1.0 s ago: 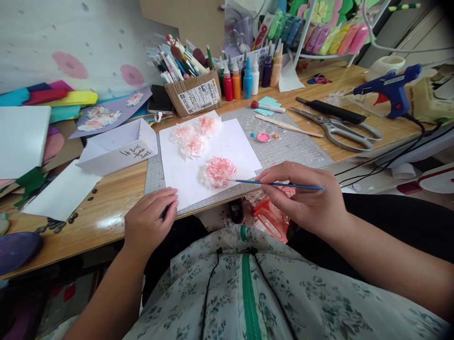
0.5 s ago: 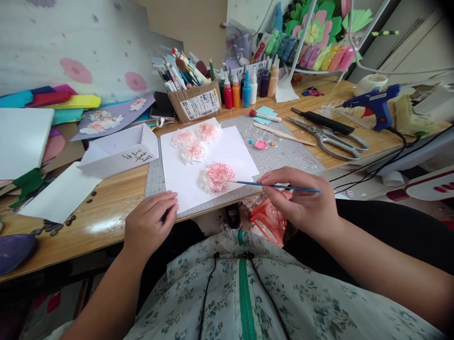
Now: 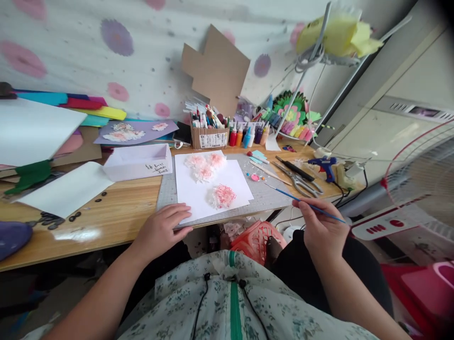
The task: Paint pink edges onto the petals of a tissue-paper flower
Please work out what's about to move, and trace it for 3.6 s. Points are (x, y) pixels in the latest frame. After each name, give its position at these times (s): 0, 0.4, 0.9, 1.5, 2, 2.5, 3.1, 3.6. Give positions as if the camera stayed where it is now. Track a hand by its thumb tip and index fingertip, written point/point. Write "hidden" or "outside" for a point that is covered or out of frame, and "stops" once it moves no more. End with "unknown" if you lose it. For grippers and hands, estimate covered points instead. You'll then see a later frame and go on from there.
thin blue paintbrush: (306, 204) (301, 181) (257, 190) (248, 192) (262, 185) (199, 155) (208, 163) (261, 159)
white paper sheet with tissue flowers: (207, 186) (207, 186) (205, 188) (205, 188) (207, 188) (87, 145) (101, 129) (166, 168)
white paper box with handwriting: (140, 161) (140, 161) (140, 161) (140, 161) (140, 161) (140, 161) (180, 168) (225, 169)
left hand: (191, 224)/(191, 214) (181, 222)/(180, 212) (182, 181)/(177, 175) (182, 171)/(177, 172) (176, 173)/(175, 173) (54, 161)/(57, 161) (80, 157)/(88, 159) (172, 188)/(164, 187)
right hand: (299, 200)/(302, 199) (294, 181)/(294, 178) (259, 198)/(249, 195) (253, 202)/(244, 199) (258, 196)/(254, 191) (189, 165)/(189, 158) (196, 175)/(198, 172) (253, 165)/(256, 164)

